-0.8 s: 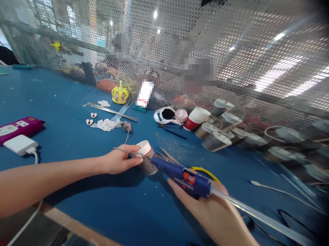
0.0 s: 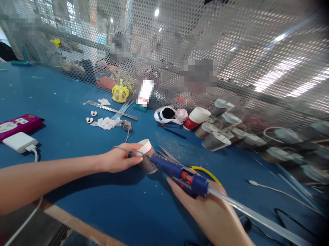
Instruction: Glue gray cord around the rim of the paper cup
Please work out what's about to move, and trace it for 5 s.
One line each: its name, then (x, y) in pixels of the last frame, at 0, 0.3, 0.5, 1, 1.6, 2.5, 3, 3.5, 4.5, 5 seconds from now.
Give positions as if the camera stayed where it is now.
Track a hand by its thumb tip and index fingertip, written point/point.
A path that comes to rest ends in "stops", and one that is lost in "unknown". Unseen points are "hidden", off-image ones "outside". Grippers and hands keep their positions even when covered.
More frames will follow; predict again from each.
blue hot glue gun: (182, 176) (183, 176) (187, 172) (185, 175) (190, 170) (189, 170) (189, 167) (190, 168) (189, 171) (186, 176)
right hand: (175, 175)/(173, 181) (175, 174)/(173, 180) (179, 171)/(173, 177) (177, 172)/(173, 179) (183, 178)/(177, 175) (186, 179)/(173, 175) (185, 179)/(174, 175) (196, 183)/(171, 174) (184, 179)/(173, 177) (181, 173)/(175, 182)

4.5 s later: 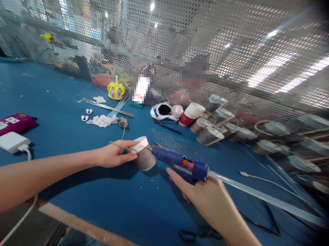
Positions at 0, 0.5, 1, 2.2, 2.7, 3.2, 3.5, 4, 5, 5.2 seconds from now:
paper cup wrapped in gray cord: (144, 154) (144, 154) (143, 153) (143, 154) (144, 154) (144, 155) (145, 154) (138, 150) (146, 164) (146, 165)
blue hot glue gun: (182, 165) (180, 169) (172, 172) (178, 168) (184, 160) (191, 140) (179, 136) (181, 144) stops
gray cord: (118, 143) (117, 144) (117, 144) (118, 144) (118, 144) (119, 144) (118, 143) (119, 144) (138, 142) (138, 144)
left hand: (137, 156)/(146, 149) (138, 156)/(146, 152) (138, 155)/(146, 152) (138, 156)/(146, 150) (138, 156)/(147, 147) (137, 155)/(145, 145) (138, 157)/(147, 143) (137, 156)/(145, 152) (141, 161)/(144, 161) (140, 162)/(143, 162)
right hand: (178, 172)/(168, 171) (175, 167)/(169, 176) (171, 170)/(163, 180) (170, 173)/(166, 177) (181, 177)/(170, 171) (179, 148)/(186, 153) (178, 139)/(183, 148) (137, 148)/(135, 148) (164, 146)/(166, 151) (162, 146)/(164, 153)

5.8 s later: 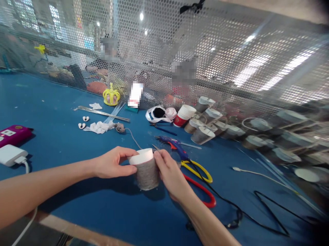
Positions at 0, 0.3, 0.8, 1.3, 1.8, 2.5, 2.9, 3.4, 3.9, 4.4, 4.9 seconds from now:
paper cup wrapped in gray cord: (146, 169) (143, 170) (142, 166) (144, 169) (149, 173) (146, 165) (144, 163) (142, 158) stops
blue hot glue gun: (175, 145) (175, 145) (175, 145) (175, 145) (175, 145) (175, 141) (187, 153) (176, 168) (174, 170) (175, 169) (178, 169)
gray cord: (137, 143) (137, 142) (136, 141) (138, 141) (119, 151) (128, 144) (128, 143) stops
left hand: (136, 169)/(141, 167) (139, 174)/(141, 170) (140, 168)/(142, 171) (140, 170)/(143, 173) (142, 173)/(144, 179) (138, 167)/(134, 171) (137, 164)/(134, 168) (136, 158)/(134, 163) (137, 158)/(133, 163) (137, 158)/(130, 163) (137, 160)/(134, 164)
right hand: (154, 151)/(155, 160) (152, 153)/(153, 161) (149, 156)/(149, 157) (150, 151)/(150, 155) (105, 131)/(108, 135) (174, 146)/(176, 145) (173, 160)/(176, 168) (172, 175)/(164, 174) (166, 174)/(166, 174) (170, 171)/(165, 176) (183, 177)/(166, 176)

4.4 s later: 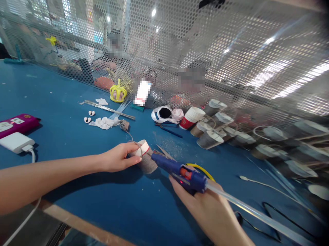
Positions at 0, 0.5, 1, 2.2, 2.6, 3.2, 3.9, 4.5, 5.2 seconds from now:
blue hot glue gun: (181, 173) (185, 173) (188, 169) (182, 174) (187, 168) (187, 162) (182, 169) (184, 154) (175, 141)
left hand: (141, 158)/(134, 162) (141, 159)/(138, 163) (139, 159)/(136, 163) (139, 159)/(135, 162) (139, 159)/(136, 162) (138, 158)/(139, 162) (139, 160)/(135, 162) (139, 160)/(137, 162) (140, 163)/(142, 164)
right hand: (176, 174)/(170, 178) (189, 182)/(170, 178) (182, 173)/(176, 177) (181, 180)/(171, 180) (177, 173)/(177, 182) (173, 167)/(182, 182) (172, 175)/(177, 185) (174, 162)/(178, 170) (175, 139)/(181, 149)

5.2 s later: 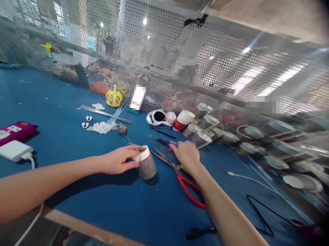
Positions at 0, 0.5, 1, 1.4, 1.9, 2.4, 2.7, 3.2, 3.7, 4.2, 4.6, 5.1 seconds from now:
paper cup wrapped in gray cord: (146, 163) (147, 165) (150, 168) (150, 171) (151, 173) (147, 169) (144, 166) (145, 169) (145, 171) (149, 172) (149, 168) (147, 163)
blue hot glue gun: (169, 143) (174, 148) (174, 148) (174, 148) (174, 148) (174, 148) (174, 148) (174, 148) (174, 148) (173, 146) stops
gray cord: (130, 142) (131, 143) (144, 149) (133, 146) (133, 146) (134, 147) (133, 146) (132, 146) (132, 147) (137, 139) (123, 147) (124, 145)
left hand: (138, 165)/(140, 166) (139, 163)/(139, 165) (143, 165)/(144, 168) (143, 169)/(147, 171) (143, 171)/(150, 171) (144, 178)/(145, 170) (146, 172)/(145, 171) (144, 171)/(142, 172) (143, 171)/(142, 173) (143, 173)/(139, 176) (143, 169)/(141, 174) (141, 165)/(138, 169)
right hand: (169, 141)/(175, 150) (139, 142)/(139, 149) (161, 147)/(159, 150) (158, 151)/(156, 153) (156, 154)/(156, 162) (156, 155)/(155, 160) (151, 158)/(152, 163) (152, 157)/(153, 163) (151, 158)/(152, 164) (142, 143)/(143, 143) (150, 128)/(150, 133) (170, 142)/(171, 140)

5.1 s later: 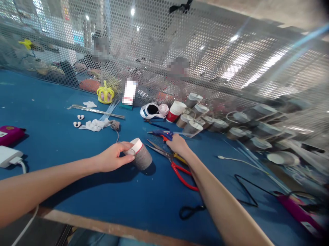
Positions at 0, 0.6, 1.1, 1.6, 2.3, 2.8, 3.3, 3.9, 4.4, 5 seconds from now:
blue hot glue gun: (167, 136) (173, 152) (168, 159) (166, 162) (172, 158) (171, 159) (166, 163) (173, 157) (172, 153) (172, 154)
right hand: (164, 134)/(165, 131) (161, 160)/(161, 163) (158, 162)/(164, 167) (159, 165)/(162, 169) (168, 168)/(161, 166) (168, 169)/(161, 167) (163, 165)/(159, 169) (168, 169)/(164, 168) (164, 164)/(163, 167) (165, 160)/(165, 166)

